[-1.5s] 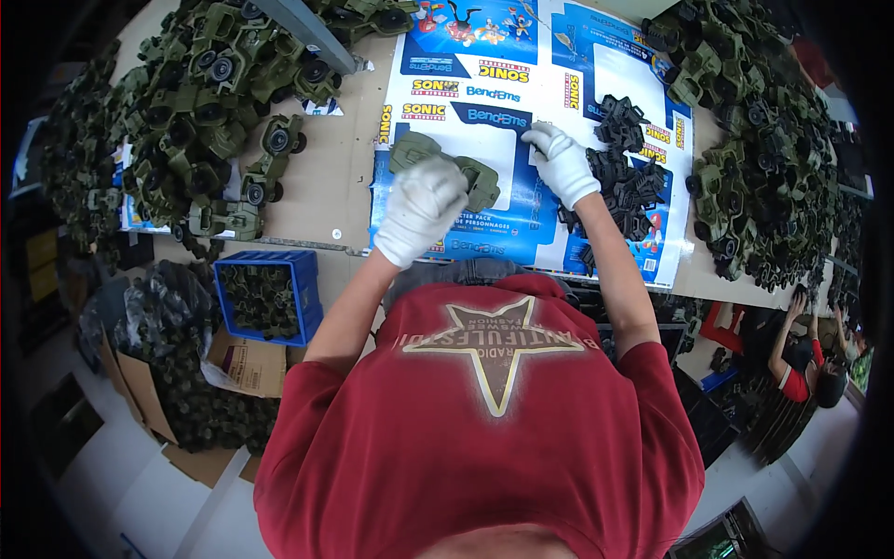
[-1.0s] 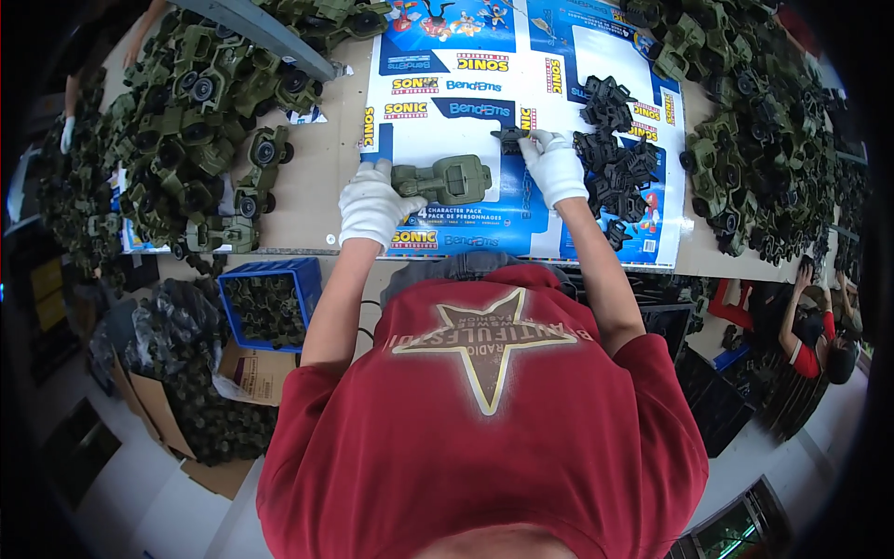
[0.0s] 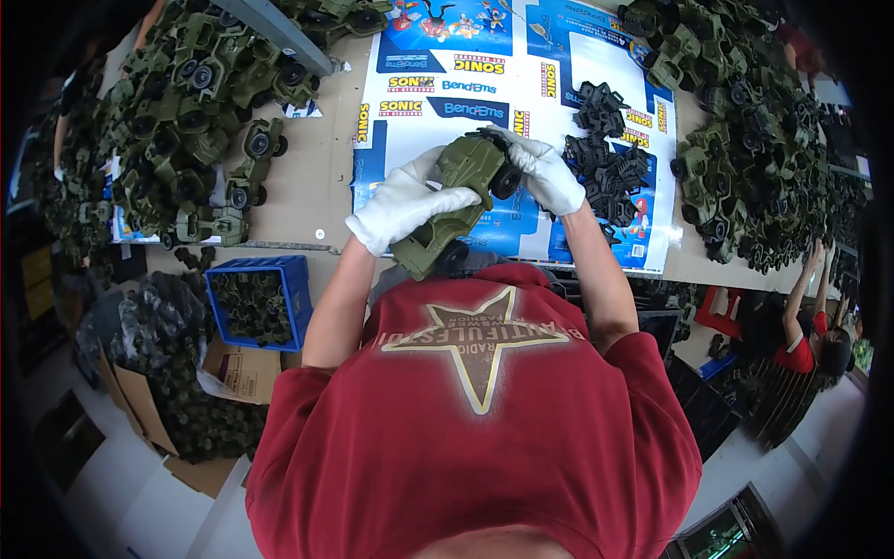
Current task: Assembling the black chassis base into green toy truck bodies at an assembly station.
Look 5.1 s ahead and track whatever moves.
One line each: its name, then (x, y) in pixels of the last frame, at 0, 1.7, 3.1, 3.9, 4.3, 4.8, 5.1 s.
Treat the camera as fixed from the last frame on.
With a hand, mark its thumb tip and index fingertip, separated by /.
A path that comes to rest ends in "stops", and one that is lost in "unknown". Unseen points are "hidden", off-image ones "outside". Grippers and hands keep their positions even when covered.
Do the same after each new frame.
green toy truck: (454, 203) (705, 166) hidden hidden hidden hidden hidden
green toy truck: (251, 165) (245, 164) (404, 156) (420, 194) (440, 214) (462, 201) (478, 229)
black plastic chassis part: hidden hidden (540, 135) (490, 145) (482, 149) (482, 125) (478, 144)
left hand: (474, 195)/(459, 149) (268, 149)/(224, 144) (410, 136)/(375, 121) (432, 181)/(411, 143) (463, 212)/(452, 156) (492, 194)/(452, 139) (487, 198)/(473, 133)
right hand: (517, 147)/(491, 126) (774, 177)/(760, 156) (521, 163)/(523, 152) (484, 160)/(493, 130) (510, 159)/(479, 141) (500, 124)/(478, 125) (498, 155)/(484, 133)

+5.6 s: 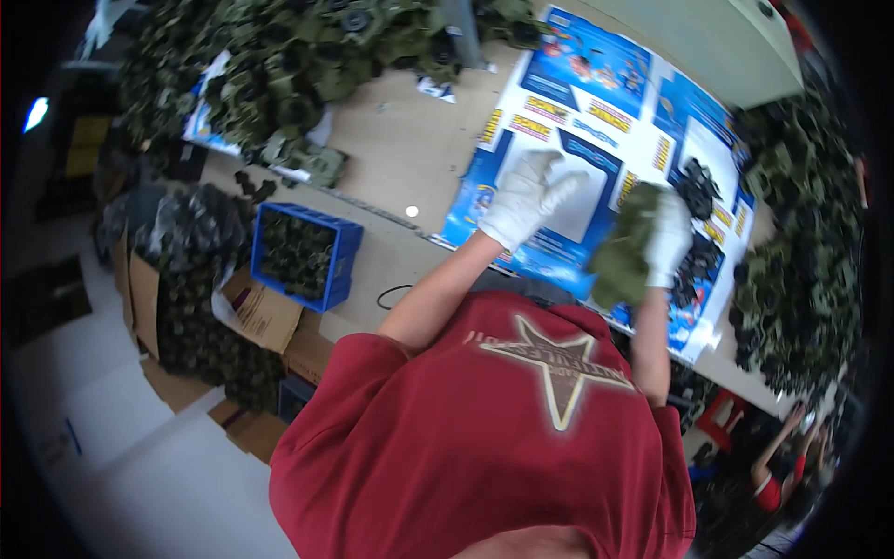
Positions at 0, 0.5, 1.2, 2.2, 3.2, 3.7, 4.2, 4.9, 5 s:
green toy truck: (304, 158) (309, 160) (518, 63) stops
green toy truck: hidden hidden hidden (347, 87) (586, 132) (586, 132) (648, 108) (696, 148) (696, 148)
green toy truck: hidden hidden hidden hidden (342, 139) (367, 144) (367, 144) (545, 201) (539, 223)
green toy truck: hidden hidden hidden hidden hidden hidden (518, 118) (605, 160) (605, 160)
left hand: (574, 182)/(554, 157) (334, 154)/(321, 156) (223, 143)/(233, 163) (353, 120)/(335, 125) (345, 125)/(336, 129) (300, 92)/(293, 91) (527, 191)/(517, 161) (527, 227)/(555, 199) (520, 232)/(535, 227)
right hand: (661, 202)/(663, 191) (729, 278)/(720, 268) (566, 198)/(568, 188) (370, 115)/(372, 77) (401, 189)/(398, 143) (432, 184)/(451, 156) (617, 143)/(637, 130) (630, 269)/(652, 264) (612, 266)/(647, 262)

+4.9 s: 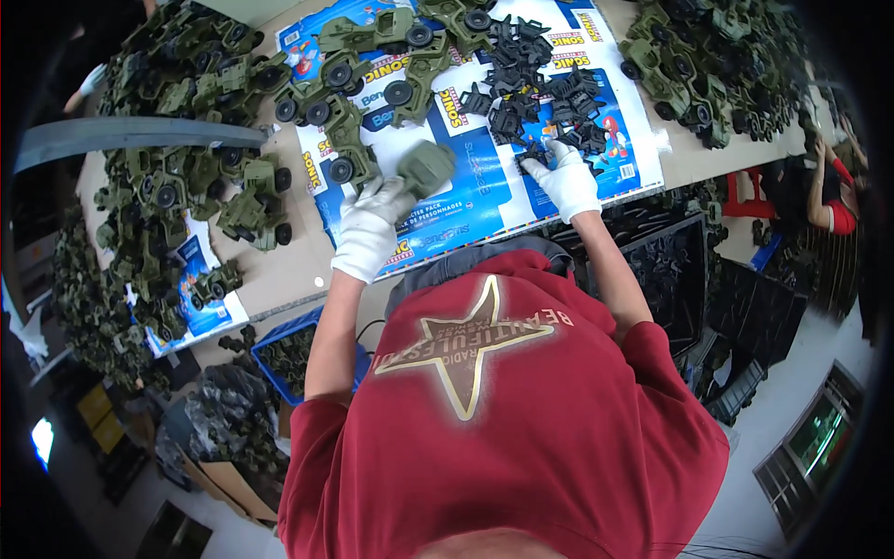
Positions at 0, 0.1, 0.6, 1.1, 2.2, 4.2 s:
green toy truck: (412, 176) (426, 195) (401, 199) (375, 218) (468, 218) (518, 137)
green toy truck: (346, 141) (346, 141) (346, 141) (346, 141) (346, 141) (405, 103)
black plastic chassis part: (534, 157) (530, 161) (513, 164) (493, 182) (477, 131) hidden
left hand: (402, 217)/(403, 175) (403, 225)/(412, 209) (392, 186)/(346, 221) (365, 200)/(355, 204) (473, 204)/(464, 171) (415, 136)/(393, 116)
right hand: (529, 163)/(547, 140) (511, 175)/(543, 142) (511, 177)/(502, 164) (505, 198)/(480, 173) (511, 138)/(465, 123) (527, 127)/(532, 82)

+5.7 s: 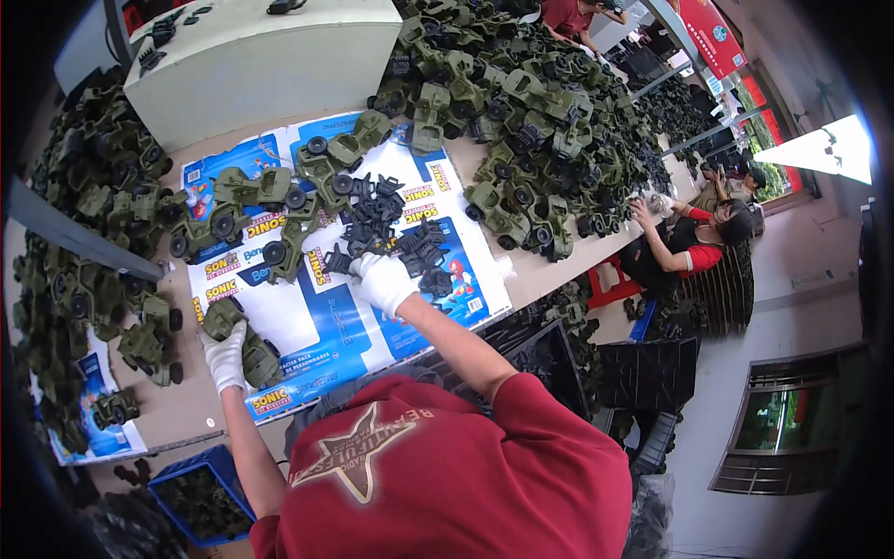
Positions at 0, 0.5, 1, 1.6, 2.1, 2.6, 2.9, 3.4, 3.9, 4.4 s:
green toy truck: (242, 342) (243, 350) (265, 382) (292, 390) (304, 374) (321, 371) (521, 146) hidden hidden hidden
green toy truck: (291, 240) (291, 240) (291, 240) (291, 240) (291, 240) (291, 240) (294, 241) (280, 311) (280, 341) (282, 370)
black plastic chassis part: (339, 261) (326, 327) (314, 290) (307, 309) (289, 301) (308, 307) hidden hidden hidden hidden
black plastic chassis part: hidden hidden hidden hidden hidden hidden hidden (364, 247) (350, 298) (341, 333)
left hand: (242, 323)/(211, 314) (249, 331)/(219, 320) (274, 362)/(244, 330) (312, 373)/(292, 325) (311, 348)/(277, 293) (324, 331)/(306, 304) (304, 273)/(262, 250) (278, 331)/(257, 323) (297, 330)/(255, 301) (300, 363)/(254, 326)
right hand: (355, 281)/(354, 272) (334, 317)/(337, 303) (313, 310)/(307, 284) (328, 316)/(303, 303) (309, 286)/(290, 296) (318, 321)/(314, 298) (552, 146)/(525, 134) (358, 258)/(373, 235) (347, 288)/(337, 288) (348, 320)/(319, 325)

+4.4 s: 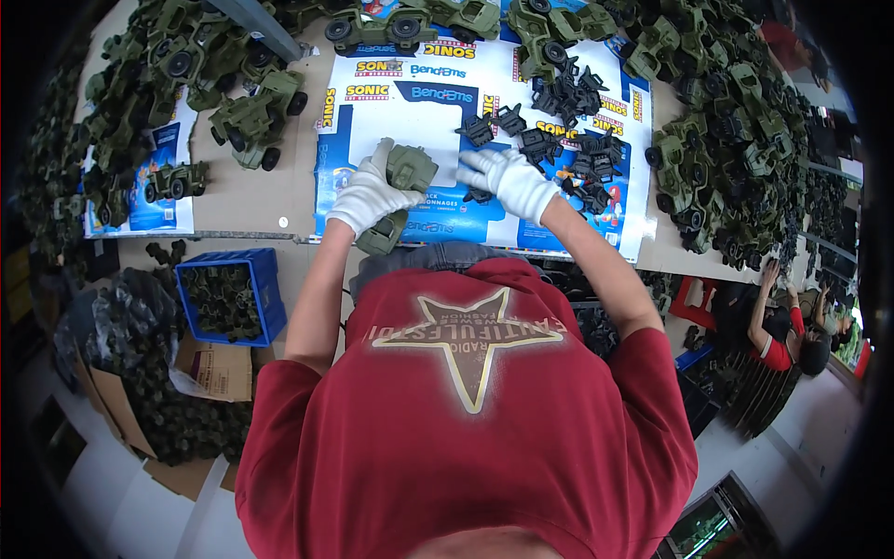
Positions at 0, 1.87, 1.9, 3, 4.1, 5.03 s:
green toy truck: (395, 197) (455, 209) (453, 208) hidden hidden hidden
green toy truck: (374, 28) (374, 28) (374, 28) (371, 32) (403, 149) (442, 200)
black plastic chassis part: (479, 189) (452, 132) (450, 133) hidden hidden hidden
black plastic chassis part: (475, 130) (475, 130) (475, 130) (475, 130) (473, 150) (486, 132)
left hand: (421, 199)/(386, 141) (463, 161)/(446, 123) (462, 158)/(442, 121) (401, 52)/(387, 16) (416, 135)/(372, 108) (468, 197)/(460, 134)
right hand: (493, 180)/(461, 170) (467, 155)/(460, 119) (467, 155)/(461, 117) (633, 100)/(629, 89) (468, 162)/(482, 132) (518, 149)/(486, 126)

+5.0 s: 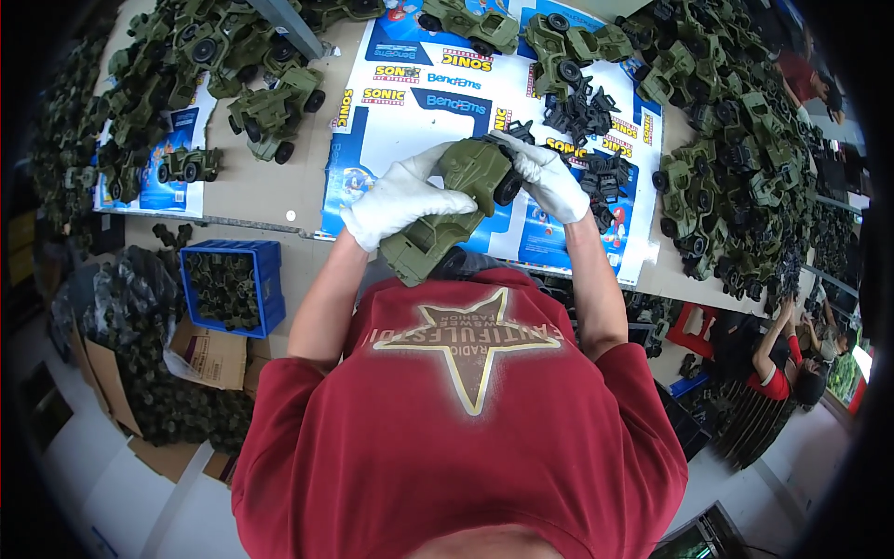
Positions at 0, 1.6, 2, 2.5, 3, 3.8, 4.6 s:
green toy truck: (471, 22) (471, 22) (452, 61) (437, 183) (457, 203) (462, 218) (456, 212)
black plastic chassis part: (520, 133) (520, 133) (520, 132) (519, 131) (491, 141) (508, 154) (464, 136)
left hand: (472, 205)/(470, 144) (435, 157)/(409, 128) (421, 146)/(393, 122) (447, 160)/(391, 146) (476, 201)/(473, 144) (494, 210)/(489, 156) (439, 159)/(443, 133)
right hand: (525, 163)/(496, 139) (512, 43)/(544, 7) (451, 108)/(475, 79) (512, 138)/(529, 121) (513, 141)/(481, 134) (534, 169)/(502, 145) (464, 170)/(467, 130)

